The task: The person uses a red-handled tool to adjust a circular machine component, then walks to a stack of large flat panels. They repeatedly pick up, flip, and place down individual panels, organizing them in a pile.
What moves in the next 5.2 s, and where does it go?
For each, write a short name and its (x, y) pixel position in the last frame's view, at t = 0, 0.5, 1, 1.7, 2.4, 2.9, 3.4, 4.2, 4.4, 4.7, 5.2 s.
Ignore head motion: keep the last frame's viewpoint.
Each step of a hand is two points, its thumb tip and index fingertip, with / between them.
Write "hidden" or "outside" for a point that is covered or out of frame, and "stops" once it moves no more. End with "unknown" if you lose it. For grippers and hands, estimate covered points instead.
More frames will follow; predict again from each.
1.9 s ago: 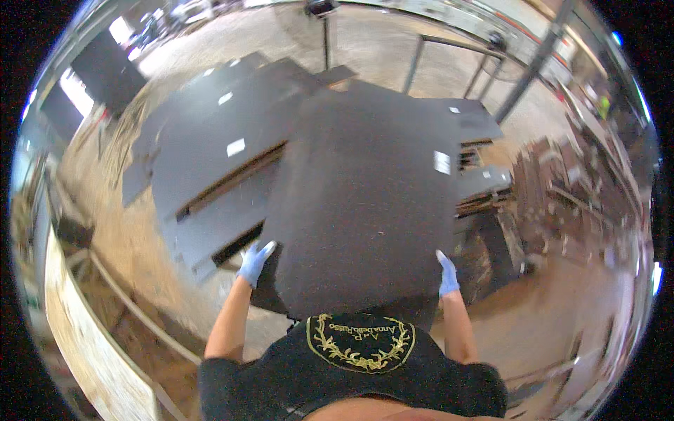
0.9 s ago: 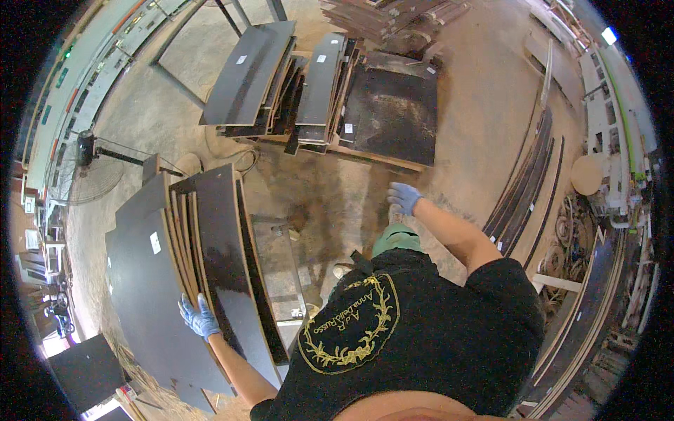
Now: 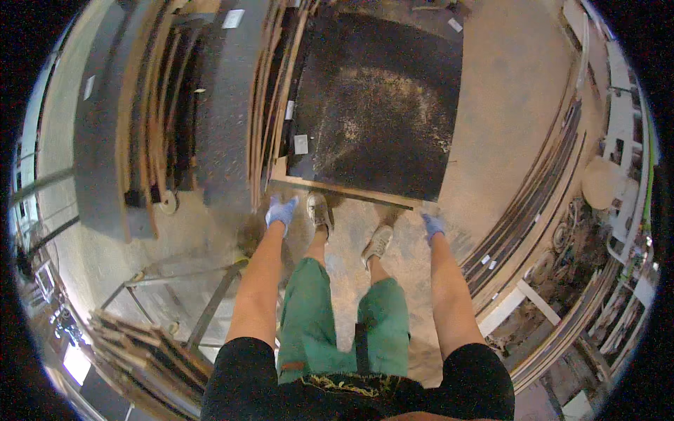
dusty wide dark panel bundled with labeled strips: (376, 107) (397, 124) (402, 145) (404, 192) (355, 208) (131, 352) (123, 350) (122, 364) (117, 356) (99, 330) (78, 318)
left hand: (299, 196)/(280, 190) (295, 165)/(276, 164) (313, 202)/(304, 190) (274, 278)/(263, 258) (308, 324)/(269, 301) (204, 394)/(195, 380) (165, 378)/(149, 377) (175, 384)/(145, 382) (171, 373)/(147, 372) (144, 360)/(129, 365) (229, 121)/(212, 108)
right hand: (422, 212)/(437, 210) (439, 191)/(438, 196) (435, 228)/(431, 234) (442, 290)/(430, 290) (504, 161)/(483, 159) (197, 197)/(201, 185) (176, 366)/(179, 354) (257, 275)/(256, 277) (282, 244)/(276, 243) (324, 185)/(318, 186) (319, 79)/(330, 84)

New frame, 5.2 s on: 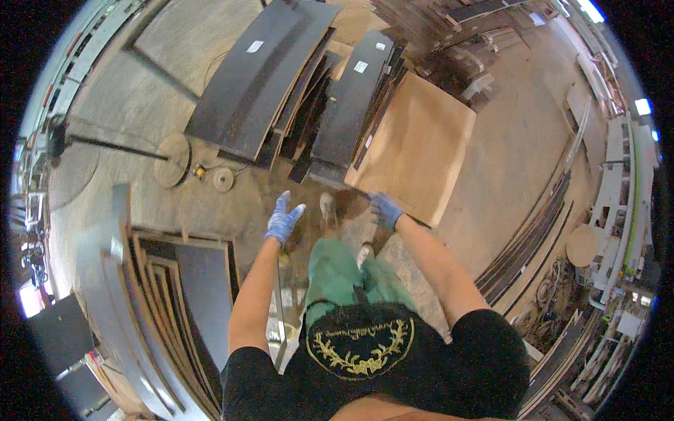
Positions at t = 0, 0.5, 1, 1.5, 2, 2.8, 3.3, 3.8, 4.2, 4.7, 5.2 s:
bundle of narrow dark panels with drilled holes: (353, 103) (349, 98) (351, 107) (352, 114) (343, 225) outside (108, 387) (108, 362) (106, 390) (108, 382) (108, 384)
left hand: (300, 208)/(286, 191) (325, 144)/(324, 146) (311, 180)/(312, 180) (318, 200)/(306, 191) (330, 294)/(302, 264) outside/(166, 420) (113, 375)/(113, 369) (117, 381)/(112, 375) (118, 382)/(112, 374) (123, 388)/(113, 378) (126, 395)/(115, 385)
right hand: (371, 192)/(374, 193) (345, 149)/(354, 149) (345, 185)/(346, 183) (367, 155)/(357, 160) (388, 213)/(367, 206) (130, 371)/(130, 359) (145, 415)/(146, 400) (167, 369)/(160, 357) (122, 366)/(99, 354) (85, 346)/(78, 329) (98, 350)/(93, 327)

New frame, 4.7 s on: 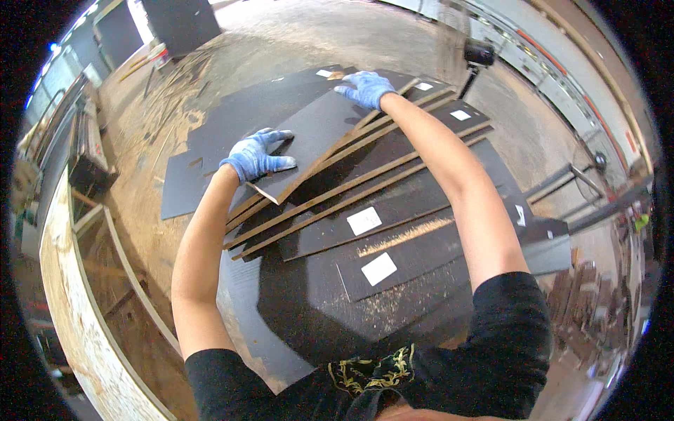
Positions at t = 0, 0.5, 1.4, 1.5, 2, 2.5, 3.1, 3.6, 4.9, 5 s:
bundle of narrow dark panels with drilled holes: (321, 142) (317, 155) (341, 188) (326, 179) (327, 159) (355, 209) (357, 210) (345, 190) (311, 152) (314, 158)
left hand: (293, 166)/(288, 136) (284, 172)/(277, 140) (310, 283)/(313, 263) (304, 275)/(305, 251) (319, 235)/(316, 225) (353, 244)/(340, 229) (402, 253)/(395, 238) (389, 186)/(398, 186) (364, 145)/(376, 157) (372, 161)/(373, 163)
right hand: (335, 92)/(346, 81) (311, 108)/(327, 103) (354, 131)/(368, 131) (343, 128)/(356, 130) (312, 121)/(328, 119) (320, 161)/(342, 147) (322, 161)/(346, 147) (339, 140)/(353, 138) (290, 104)/(307, 105) (292, 108)/(308, 105)

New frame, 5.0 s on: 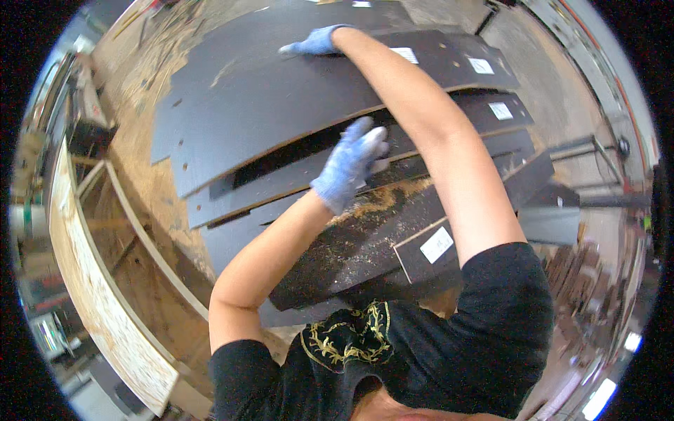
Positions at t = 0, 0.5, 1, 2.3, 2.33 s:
dusty wide dark panel bundled with labeled strips: (374, 226) (374, 226) (379, 216) (507, 161) (507, 161)
bundle of narrow dark panels with drilled holes: (311, 105) (357, 106) (332, 96) (534, 150) (534, 150)
left hand: (373, 125)/(376, 122) (327, 192)/(336, 159) (311, 173)/(314, 149) (474, 288)/(482, 270) (475, 286)/(485, 268)
right hand: (279, 54)/(302, 46) (490, 186)/(519, 173) (402, 171)/(432, 154) (445, 315)/(443, 314) (448, 312)/(445, 311)

